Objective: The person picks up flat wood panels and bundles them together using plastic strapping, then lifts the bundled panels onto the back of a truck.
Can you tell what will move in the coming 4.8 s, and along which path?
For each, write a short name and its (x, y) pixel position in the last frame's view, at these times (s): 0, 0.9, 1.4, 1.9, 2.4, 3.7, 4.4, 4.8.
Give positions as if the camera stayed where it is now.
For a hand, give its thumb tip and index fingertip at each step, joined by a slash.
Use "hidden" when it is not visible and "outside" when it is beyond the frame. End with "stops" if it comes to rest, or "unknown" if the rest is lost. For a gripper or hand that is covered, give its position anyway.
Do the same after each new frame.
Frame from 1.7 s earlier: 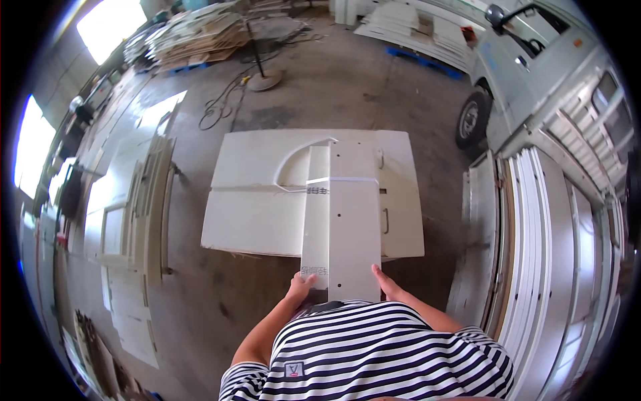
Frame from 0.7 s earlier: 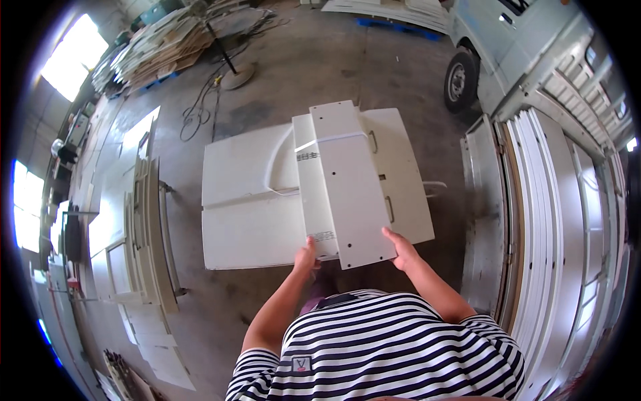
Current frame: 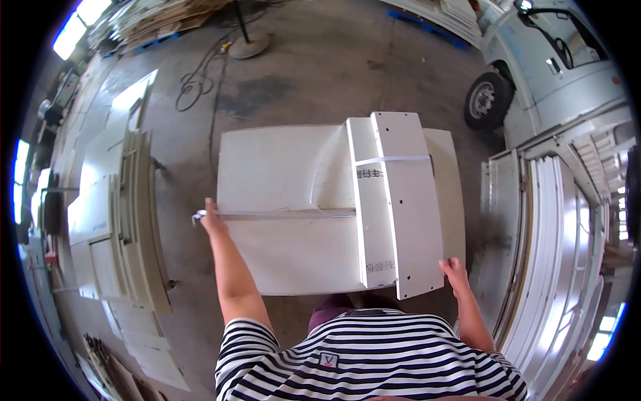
bundle of white panels: (397, 204) (395, 202) (395, 202) (395, 202) (395, 202) (402, 200) (403, 210) (399, 275)
white plastic strap: (270, 215) (406, 186) (419, 187) (410, 176) (441, 210) hidden (417, 207) (408, 277)
left hand: (210, 196)/(207, 199) (310, 174)/(331, 138) (362, 201)/(384, 164) (351, 211)/(373, 180) (360, 219)/(365, 196) (347, 186)/(346, 166) (365, 207)/(366, 205) (341, 245)/(333, 245)
right hand: (445, 261)/(446, 260) (479, 199)/(475, 201) (438, 194)/(435, 201) (432, 194)/(428, 198) (447, 232)/(450, 229) (420, 253)/(414, 256) (416, 282)/(416, 272) (440, 333)/(434, 329)

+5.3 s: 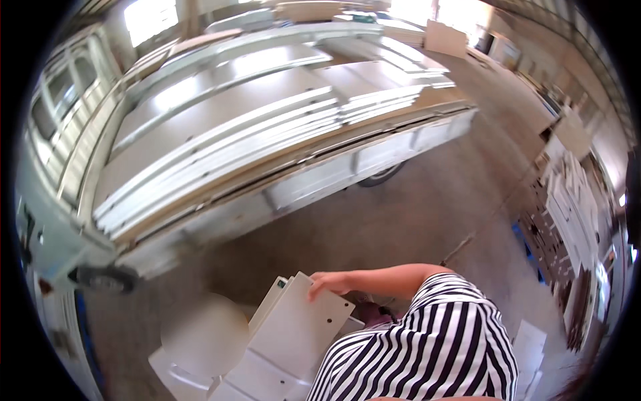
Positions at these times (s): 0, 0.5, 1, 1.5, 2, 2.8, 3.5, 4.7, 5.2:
bundle of white panels: (280, 346) (348, 227) (394, 130) (418, 112) (449, 111) (441, 107) (436, 93) (435, 102) (429, 104)
white plastic strap: (278, 365) (352, 236) (402, 128) (427, 111) (458, 111) (447, 102) (440, 91) (440, 99) (434, 99)
left hand: (277, 394)/(267, 395) (301, 271)/(296, 263) (352, 134)/(350, 131) (389, 102)/(390, 104) (430, 103)/(430, 103) (441, 105)/(437, 108) (433, 82)/(431, 88) (416, 107)/(409, 113) (434, 110)/(434, 116)
right hand: (311, 298)/(305, 293) (404, 205)/(396, 197) (453, 146)/(448, 146) (470, 134)/(465, 136) (490, 125)/(484, 128) (462, 99)/(458, 103) (450, 92)/(448, 95) (449, 83)/(444, 89) (445, 92)/(443, 92)

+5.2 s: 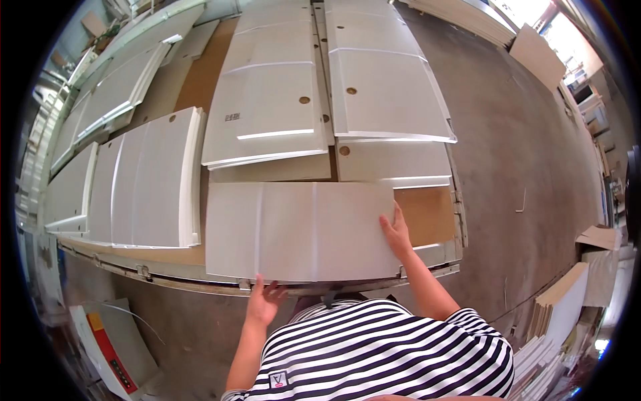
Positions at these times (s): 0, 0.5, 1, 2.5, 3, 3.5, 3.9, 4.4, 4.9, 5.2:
bundle of white panels: (301, 231) (287, 220) (283, 218) hidden hidden hidden hidden hidden hidden hidden
white plastic strap: (314, 231) (301, 216) (300, 212) hidden hidden hidden hidden hidden hidden hidden
left hand: (253, 277)/(267, 276) (267, 248)/(282, 244) (266, 247)/(283, 243) unknown
right hand: (380, 216)/(392, 201) (367, 196)/(377, 180) (364, 224)/(381, 199) unknown

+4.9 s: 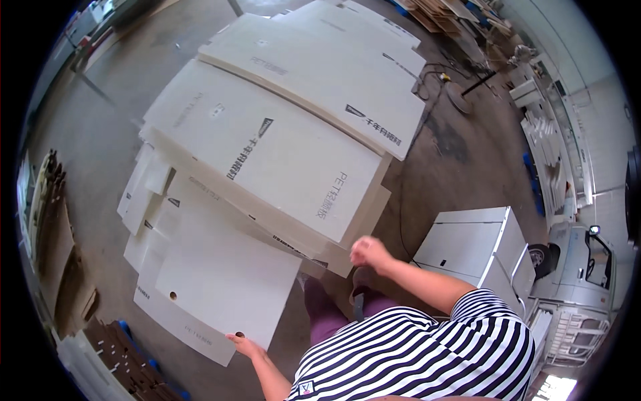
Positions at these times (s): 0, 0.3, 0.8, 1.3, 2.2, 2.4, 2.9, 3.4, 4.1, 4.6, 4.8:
white plastic strap: (516, 285) (516, 285) (516, 285) (516, 285) (516, 285) (516, 285) (514, 318) (490, 293) (440, 246) (465, 258) (465, 258)
square white panel with two holes: (228, 281) (225, 265) (217, 271) stops
long white printed panel: (265, 148) (271, 146) (257, 171) (371, 242) (497, 314) (498, 315) (496, 322) (495, 325) (485, 316) (512, 316) (513, 316)
left hand: (227, 334)/(233, 330) (225, 317)/(227, 320) (293, 247)/(292, 244) (311, 259)/(319, 257) (494, 302)/(493, 297) (496, 300)/(493, 297) (497, 297)/(499, 293) (502, 281)/(505, 281) (414, 214)/(413, 216) (594, 335)/(594, 326) unknown
right hand: (354, 247)/(352, 249) (368, 180)/(377, 179) (356, 213)/(359, 209) (444, 266)/(433, 273) (437, 372)/(431, 368) (440, 371)/(435, 364) (476, 389)/(471, 383) (492, 392)/(485, 389) (455, 377)/(448, 375) (471, 325)/(483, 320) (474, 326)/(486, 314)

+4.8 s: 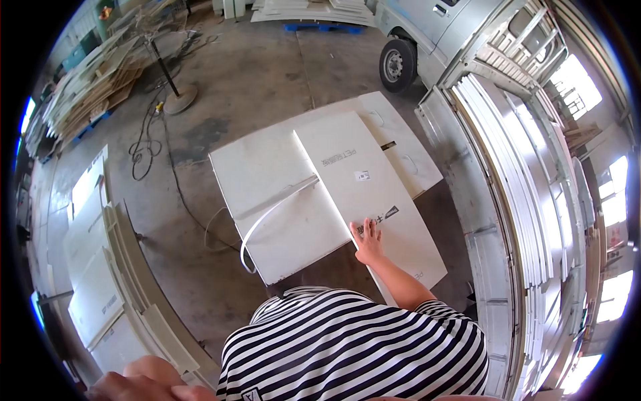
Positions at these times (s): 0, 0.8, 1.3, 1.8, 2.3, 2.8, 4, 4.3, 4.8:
long white printed panel: (371, 198) (375, 180) (377, 175) (368, 171) (370, 170) (350, 177) stops
long white printed panel: (96, 298) (96, 298) (96, 298) (96, 298) (96, 298) (96, 298) (157, 280) (230, 244) (389, 186)
right hand: (362, 246)/(355, 222) (369, 225)/(360, 202) (374, 216)/(363, 194) (373, 215)/(363, 193) (366, 204)/(366, 190) (272, 216)/(264, 204) (223, 242)/(228, 243) (354, 263)/(347, 273) (452, 279)/(440, 285)

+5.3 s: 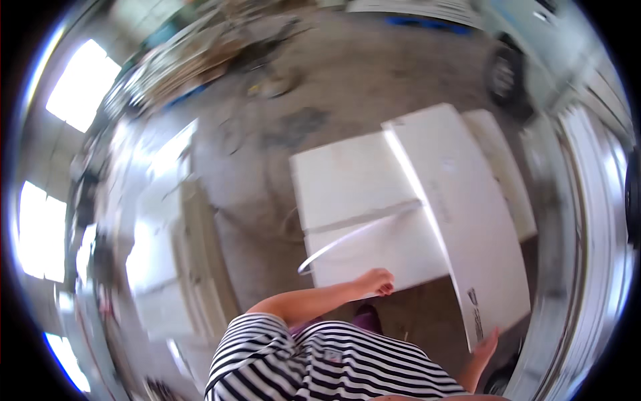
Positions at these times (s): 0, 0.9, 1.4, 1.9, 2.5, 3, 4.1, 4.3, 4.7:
long white printed panel: (461, 216) (305, 205) (305, 205) (305, 205) (305, 205) (305, 205) hidden hidden hidden
long white printed panel: hidden (157, 328) (155, 330) (168, 334) (215, 292) (442, 247) (305, 215) stops
long white printed panel: hidden (155, 274) (155, 274) (155, 274) hidden hidden (156, 275) (159, 280) (183, 289)
left hand: (389, 276)/(389, 281) (208, 336)/(202, 346) (203, 346)/(204, 349) (239, 338)/(245, 335) (220, 311)/(224, 306) (398, 224)/(397, 219) (183, 286)/(187, 285) (193, 292)/(196, 291) (216, 317)/(219, 309)
right hand: (486, 330)/(493, 322) (357, 223)/(359, 222) (217, 277)/(221, 277) (229, 307)/(236, 310) (344, 286)/(350, 292) (481, 329)/(472, 332) (301, 242)/(306, 242) (247, 257)/(250, 256) (223, 273)/(230, 272)

